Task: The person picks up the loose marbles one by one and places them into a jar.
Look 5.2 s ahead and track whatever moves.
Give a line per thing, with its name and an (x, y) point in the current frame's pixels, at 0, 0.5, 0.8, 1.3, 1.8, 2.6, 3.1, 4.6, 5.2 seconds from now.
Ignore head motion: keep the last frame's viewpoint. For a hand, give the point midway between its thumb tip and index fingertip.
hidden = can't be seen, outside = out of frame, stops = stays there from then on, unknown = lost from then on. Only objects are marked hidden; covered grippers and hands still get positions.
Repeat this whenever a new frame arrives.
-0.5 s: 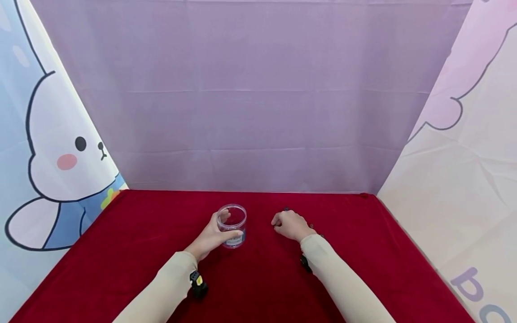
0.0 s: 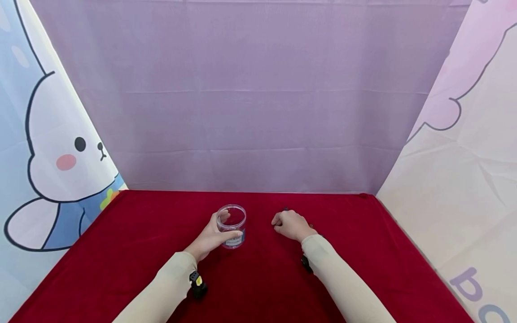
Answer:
dark glass marble: (277, 224) (276, 223) (275, 220) (273, 215) (269, 212) (261, 209) (256, 208) (240, 212) hidden
right hand: (272, 228) (271, 224) (269, 222) (269, 217) (265, 213) (258, 210) (252, 210) (237, 214) (235, 216)

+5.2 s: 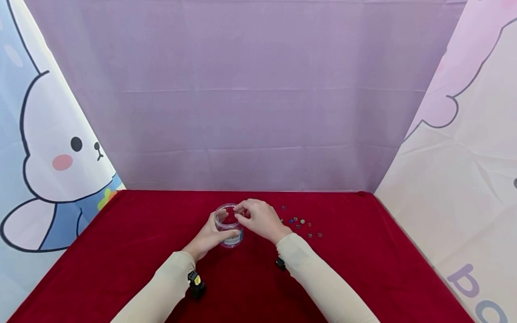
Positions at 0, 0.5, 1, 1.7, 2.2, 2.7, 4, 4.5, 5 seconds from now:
right hand: (233, 215) (238, 214) (244, 214) (262, 219) (277, 220) (292, 221) (318, 231) (318, 235) (316, 236)

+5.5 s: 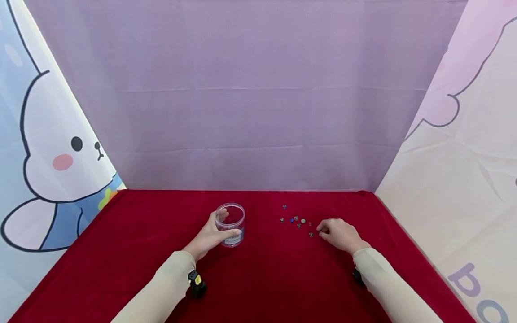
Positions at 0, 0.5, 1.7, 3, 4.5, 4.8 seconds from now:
dark glass marble: (321, 231) (320, 229) (308, 222) (283, 215) (256, 211) (251, 210)
right hand: (318, 235) (317, 231) (306, 224) (280, 217) (252, 213) (248, 212)

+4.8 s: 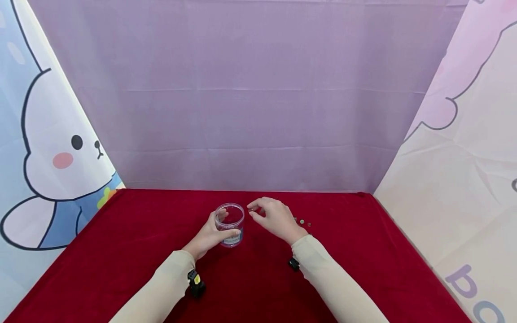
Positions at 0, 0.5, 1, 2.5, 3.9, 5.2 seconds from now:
right hand: (248, 212) (242, 213) (238, 214) (248, 215) (286, 217) (308, 227)

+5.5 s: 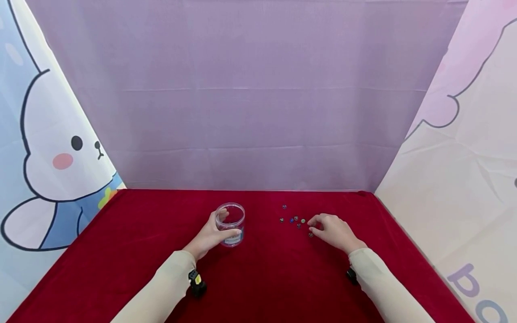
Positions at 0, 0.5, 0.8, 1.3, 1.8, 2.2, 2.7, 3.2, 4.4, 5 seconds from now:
dark glass marble: (311, 234) (311, 234) (311, 234) (311, 234) (311, 234) (310, 233) (307, 230) (297, 225) (266, 213) (249, 212)
right hand: (309, 229) (308, 233) (308, 235) (308, 237) (308, 237) (307, 236) (304, 232) (295, 227) (262, 216) (245, 214)

